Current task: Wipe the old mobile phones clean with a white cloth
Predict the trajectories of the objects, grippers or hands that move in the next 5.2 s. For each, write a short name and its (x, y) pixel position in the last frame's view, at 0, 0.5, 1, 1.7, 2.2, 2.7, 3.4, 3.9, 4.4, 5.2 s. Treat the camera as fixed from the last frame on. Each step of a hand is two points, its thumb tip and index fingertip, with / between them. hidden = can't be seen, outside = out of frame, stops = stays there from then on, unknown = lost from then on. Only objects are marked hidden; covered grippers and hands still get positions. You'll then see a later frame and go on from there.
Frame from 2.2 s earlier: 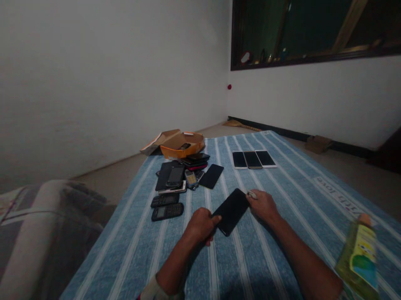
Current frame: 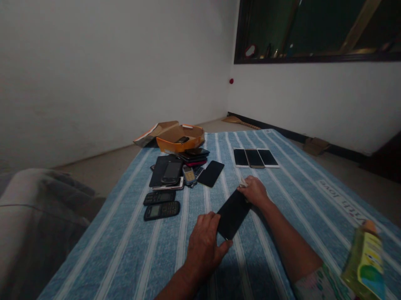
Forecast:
white cloth: (242, 185) (242, 183) (242, 182) (243, 182) (243, 182) (243, 181) (248, 179) (254, 186) (258, 193) (255, 186)
left hand: (225, 240)/(222, 217) (226, 240)/(223, 219) (225, 239)/(223, 219) (225, 238)/(222, 219) (224, 238)/(222, 220) (224, 239)/(221, 220) (224, 237)/(222, 219) (224, 237)/(222, 217) (220, 232)/(224, 213) (219, 230)/(225, 213)
right hand: (239, 188)/(243, 191) (241, 187)/(242, 187) (242, 187)/(242, 186) (241, 188)/(243, 186) (241, 188)/(242, 185) (243, 187)/(243, 185) (243, 181)/(244, 179) (249, 190)/(253, 182) (251, 191)/(247, 191) (247, 186)/(246, 188)

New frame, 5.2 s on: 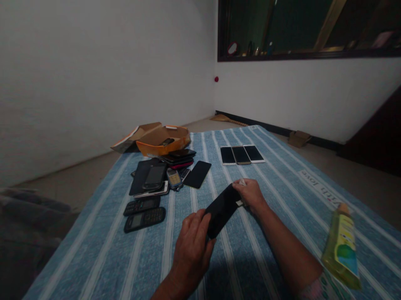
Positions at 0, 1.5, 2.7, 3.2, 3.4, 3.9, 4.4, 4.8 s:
black smartphone: (222, 210) (218, 212) (221, 208) (215, 214) (222, 207) (220, 208) (220, 208) (217, 214)
white cloth: (242, 184) (238, 191) (206, 214) (216, 205) (204, 215) (210, 210) (213, 218) (218, 199)
left hand: (206, 234)/(211, 216) (207, 237)/(205, 213) (208, 236)/(203, 212) stops
right hand: (233, 185)/(233, 188) (235, 190)/(232, 185) (218, 231)/(202, 217) (218, 209)/(209, 201) (213, 224)/(198, 218) (219, 219)/(205, 213) (223, 228)/(208, 221) (221, 208)/(210, 205)

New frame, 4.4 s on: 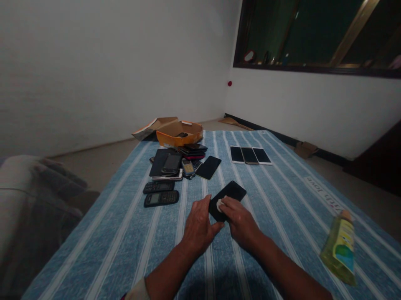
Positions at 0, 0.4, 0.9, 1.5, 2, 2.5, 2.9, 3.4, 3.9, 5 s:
white cloth: (221, 205) (226, 189) (229, 207) (230, 225) (227, 220) (224, 216) (220, 213) (211, 207) (206, 206) (205, 204)
yellow-green spray bottle: (340, 247) (340, 247) (340, 247) (340, 247) (340, 247) (336, 244) (313, 242) (268, 259) (259, 264) (260, 262)
left hand: (216, 220)/(212, 196) (217, 221)/(213, 196) (218, 219)/(213, 196) (233, 217)/(233, 209) (228, 212)/(226, 207) (226, 211)/(221, 202) (221, 206)/(217, 200) (211, 200)/(209, 197) (203, 197)/(204, 195) (199, 197)/(201, 194)
right hand: (229, 215)/(216, 207) (228, 197)/(218, 194) (233, 212)/(225, 204) (231, 217)/(229, 206) (295, 200)/(293, 195) (320, 207)/(337, 198) (286, 204)/(284, 177) (237, 215)/(228, 186) (229, 216)/(218, 192) (234, 209)/(226, 186)

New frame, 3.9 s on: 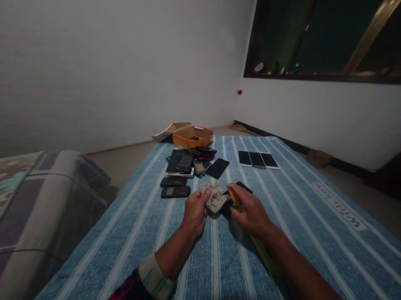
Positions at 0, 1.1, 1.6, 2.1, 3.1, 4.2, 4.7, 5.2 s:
black smartphone: (232, 201) (232, 201) (232, 201) (232, 201) (232, 199) (237, 193) stops
white cloth: (214, 198) (213, 197) (215, 200) (226, 207) (243, 185) (223, 198) (222, 192) (222, 201)
yellow-green spray bottle: (258, 239) (259, 236) (327, 239) (342, 241) stops
left hand: (212, 190)/(213, 189) (209, 191)/(210, 188) (211, 192)/(212, 190) (227, 198)/(226, 196) (221, 201)/(219, 196) (226, 216)/(224, 199) (224, 215)/(220, 191) (224, 216)/(219, 191)
right hand: (234, 208)/(225, 186) (240, 203)/(233, 181) (316, 197)/(321, 192) unknown

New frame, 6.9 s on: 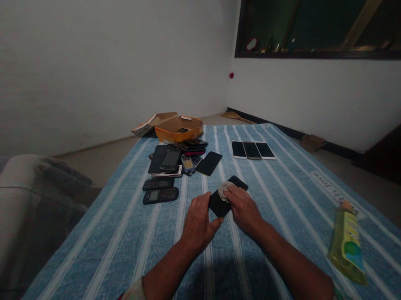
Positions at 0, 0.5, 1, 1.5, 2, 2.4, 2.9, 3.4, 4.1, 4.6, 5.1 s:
black smartphone: (227, 197) (226, 196) (229, 193) (225, 196) (228, 195) (228, 194) (229, 193) (231, 193) (234, 191) stops
white cloth: (224, 191) (225, 193) (216, 198) (232, 190) (224, 193) (225, 192) (222, 184) (235, 177) (219, 195) (215, 203) (215, 198)
left hand: (217, 217)/(213, 194) (216, 217)/(212, 194) (216, 217)/(212, 193) (220, 215)/(212, 194) (220, 213)/(212, 199) (222, 212)/(211, 198) (225, 211)/(217, 193) (224, 209)/(219, 189) (225, 210)/(216, 180) (221, 208)/(218, 201) (218, 205)/(216, 194)
right hand: (232, 201)/(220, 194) (233, 206)/(219, 198) (226, 207)/(212, 199) (239, 200)/(227, 192) (233, 202)/(221, 196) (233, 199)/(222, 195) (226, 191)/(219, 189) (240, 180)/(235, 181) (221, 194)/(221, 199) (216, 202)/(211, 204) (222, 197)/(216, 196)

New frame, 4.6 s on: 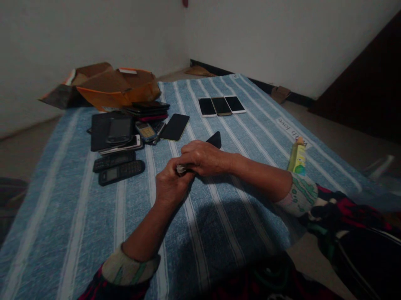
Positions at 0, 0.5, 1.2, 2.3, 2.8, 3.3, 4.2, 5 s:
black smartphone: (204, 152) (202, 151) (196, 157) (193, 152) (189, 156) (188, 158) (191, 155) (190, 158)
white cloth: (182, 168) (182, 163) (210, 139) (175, 154) (197, 140) (187, 147) (205, 137) (194, 143)
left hand: (191, 171)/(186, 166) (188, 169)/(183, 159) (184, 170)/(184, 173) (179, 166)/(181, 164) (175, 163)/(178, 161) (176, 164)/(179, 163) stops
right hand: (184, 166)/(179, 169) (190, 160)/(183, 162) (213, 141)/(206, 139) (185, 157)/(176, 158) (202, 143)/(194, 144) (193, 150)/(184, 150) (207, 138)/(201, 142) (201, 145)/(193, 147)

